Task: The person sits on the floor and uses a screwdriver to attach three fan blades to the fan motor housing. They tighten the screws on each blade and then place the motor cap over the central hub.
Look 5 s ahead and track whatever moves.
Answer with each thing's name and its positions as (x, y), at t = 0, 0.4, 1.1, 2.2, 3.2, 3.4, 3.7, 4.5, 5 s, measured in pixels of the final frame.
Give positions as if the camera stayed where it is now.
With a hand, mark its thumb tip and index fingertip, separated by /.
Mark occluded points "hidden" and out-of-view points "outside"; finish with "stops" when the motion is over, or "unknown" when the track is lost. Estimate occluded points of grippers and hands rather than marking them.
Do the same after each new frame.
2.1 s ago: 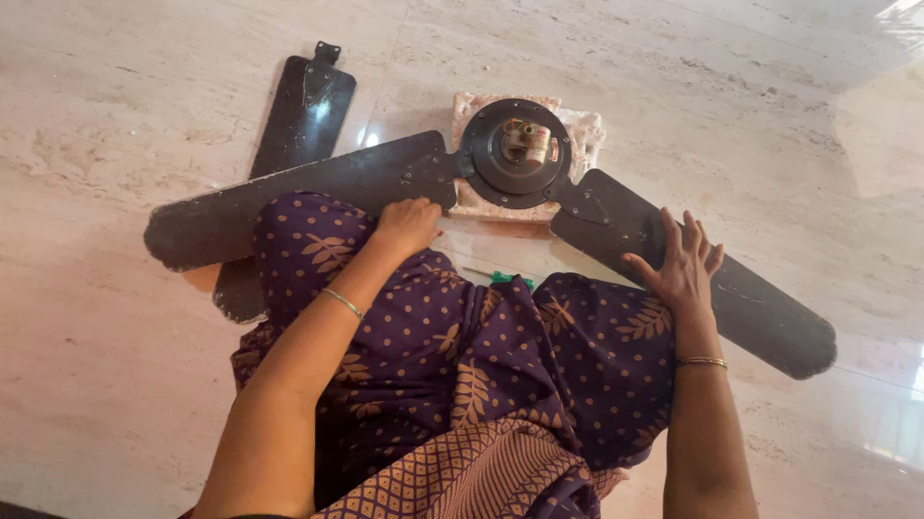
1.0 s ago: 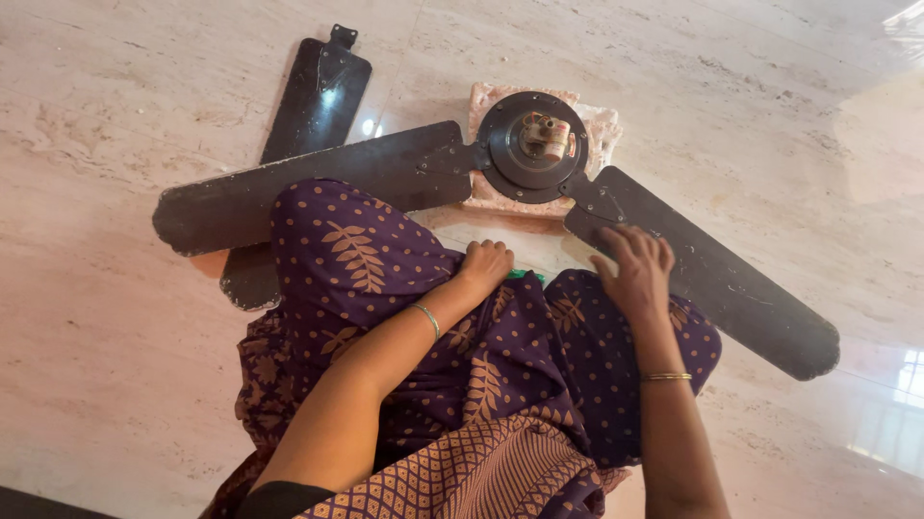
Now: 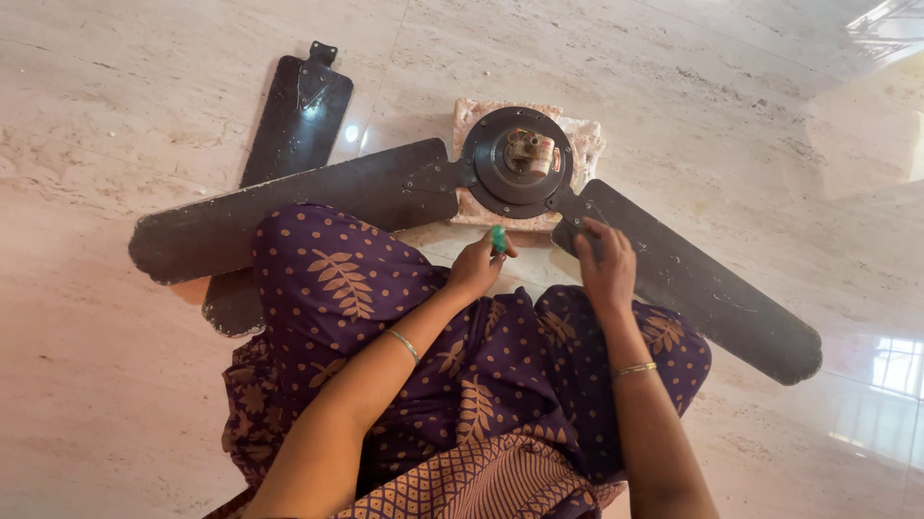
green-handled screwdriver: (497, 242) (509, 243) (517, 248) (540, 229) (538, 227) (539, 230) (535, 231) (540, 235) (535, 239)
dark brown fan blade: (690, 283) (690, 283) (690, 283) (690, 283) (690, 283) (690, 283) (690, 283) (683, 278) (681, 299)
left hand: (504, 255)/(508, 250) (518, 265)/(518, 246) (535, 259)/(525, 267) (557, 237)/(554, 248) (556, 234)/(557, 246) (557, 234)/(559, 244) (549, 232)/(551, 238) stops
right hand: (579, 239)/(588, 223) (604, 165)/(601, 159) (607, 172)/(615, 176) (563, 203)/(567, 193) (616, 196)/(618, 185) (718, 255)/(723, 241) (803, 382)/(813, 372) (693, 334)/(732, 334) (747, 374)/(727, 378)

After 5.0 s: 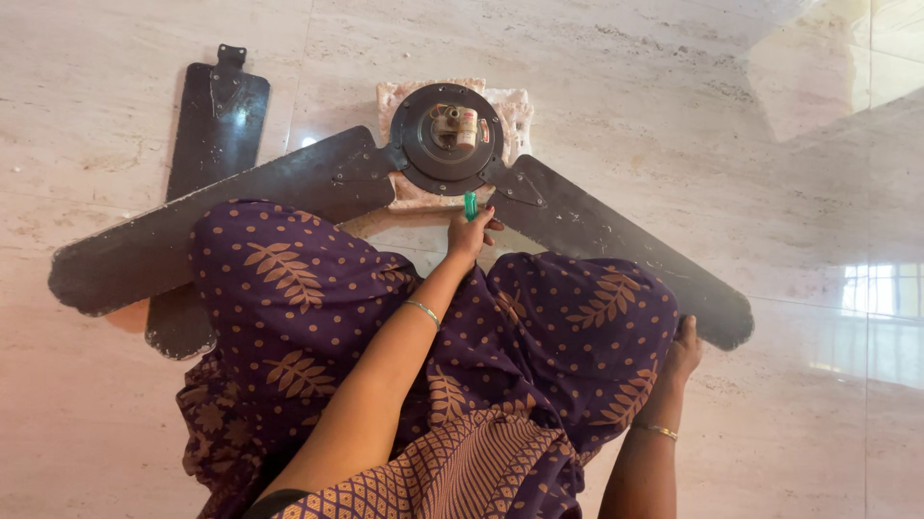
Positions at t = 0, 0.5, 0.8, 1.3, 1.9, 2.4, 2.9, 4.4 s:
right hand: (696, 312)/(679, 318) (707, 334)/(697, 326) (752, 422)/(785, 414) (569, 231)/(573, 209) (506, 157)/(502, 143) (507, 155)/(510, 137) (504, 150)/(487, 125) (492, 148)/(496, 142)

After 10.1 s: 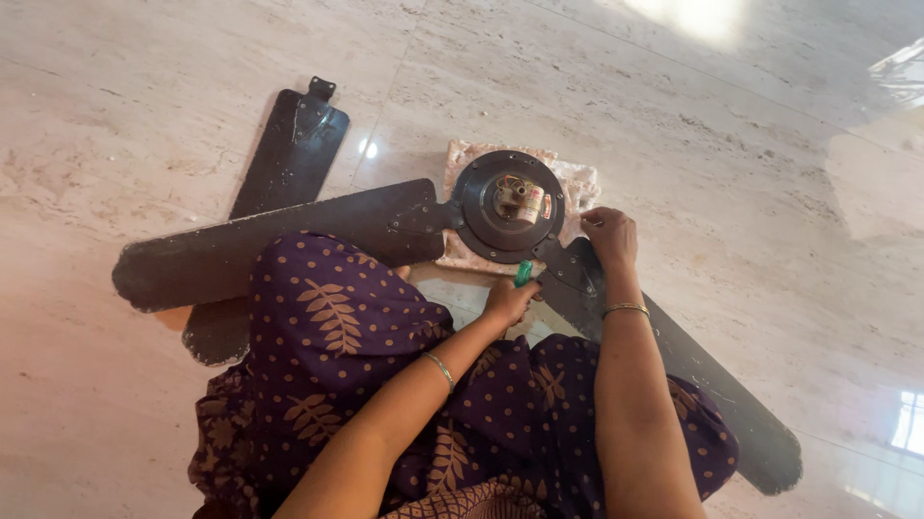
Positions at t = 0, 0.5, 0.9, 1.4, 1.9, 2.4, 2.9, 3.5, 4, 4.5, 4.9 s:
green-handled screwdriver: (523, 275) (521, 272) (525, 270) (460, 237) (472, 245) stops
left hand: (537, 285)/(529, 305) (536, 282)/(534, 295) (540, 277)/(535, 293) (471, 245)/(461, 239) (471, 254)/(467, 238) stops
right hand: (583, 223)/(585, 215) (547, 238)/(554, 232) (538, 249)/(538, 245) (531, 251)/(542, 249) (535, 248)/(544, 246) stops

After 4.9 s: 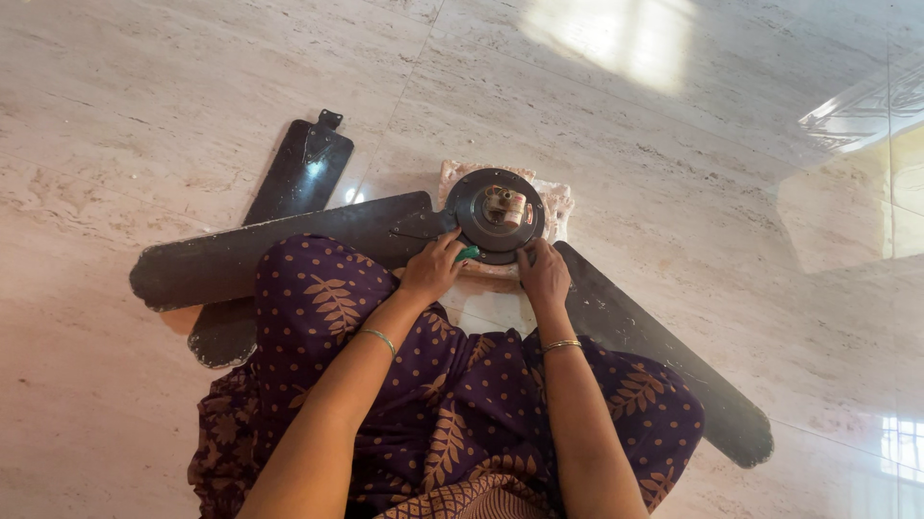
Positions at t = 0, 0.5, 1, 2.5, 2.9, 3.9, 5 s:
green-handled screwdriver: (462, 254) (477, 276) (487, 284) (534, 251) (523, 234) (520, 224) (516, 238)
left hand: (462, 265)/(460, 249) (473, 279)/(474, 265) (474, 288)/(472, 278) (465, 280)/(455, 261) stops
right hand: (520, 252)/(530, 253) (474, 283)/(483, 268) (516, 280)/(520, 271) (522, 249)/(537, 247) (520, 237)/(529, 232) (521, 225)/(519, 219) (507, 239)/(528, 224)

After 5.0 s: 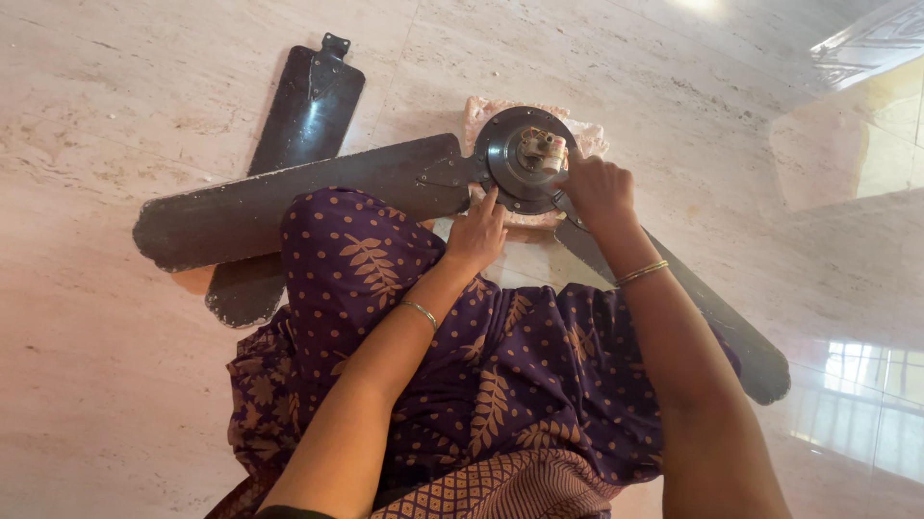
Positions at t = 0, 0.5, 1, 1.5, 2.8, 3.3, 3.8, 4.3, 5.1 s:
green-handled screwdriver: (564, 185) (566, 186) (576, 187) hidden hidden (597, 180) (591, 177) (596, 178) (588, 178)
right hand: (555, 185)/(579, 169) (557, 200)/(581, 177) (577, 189)/(596, 186) (586, 191)/(587, 175) (576, 186)/(577, 178) (599, 191)/(606, 180) (593, 187)/(605, 177) (603, 178)/(607, 171) (603, 176)/(602, 180)

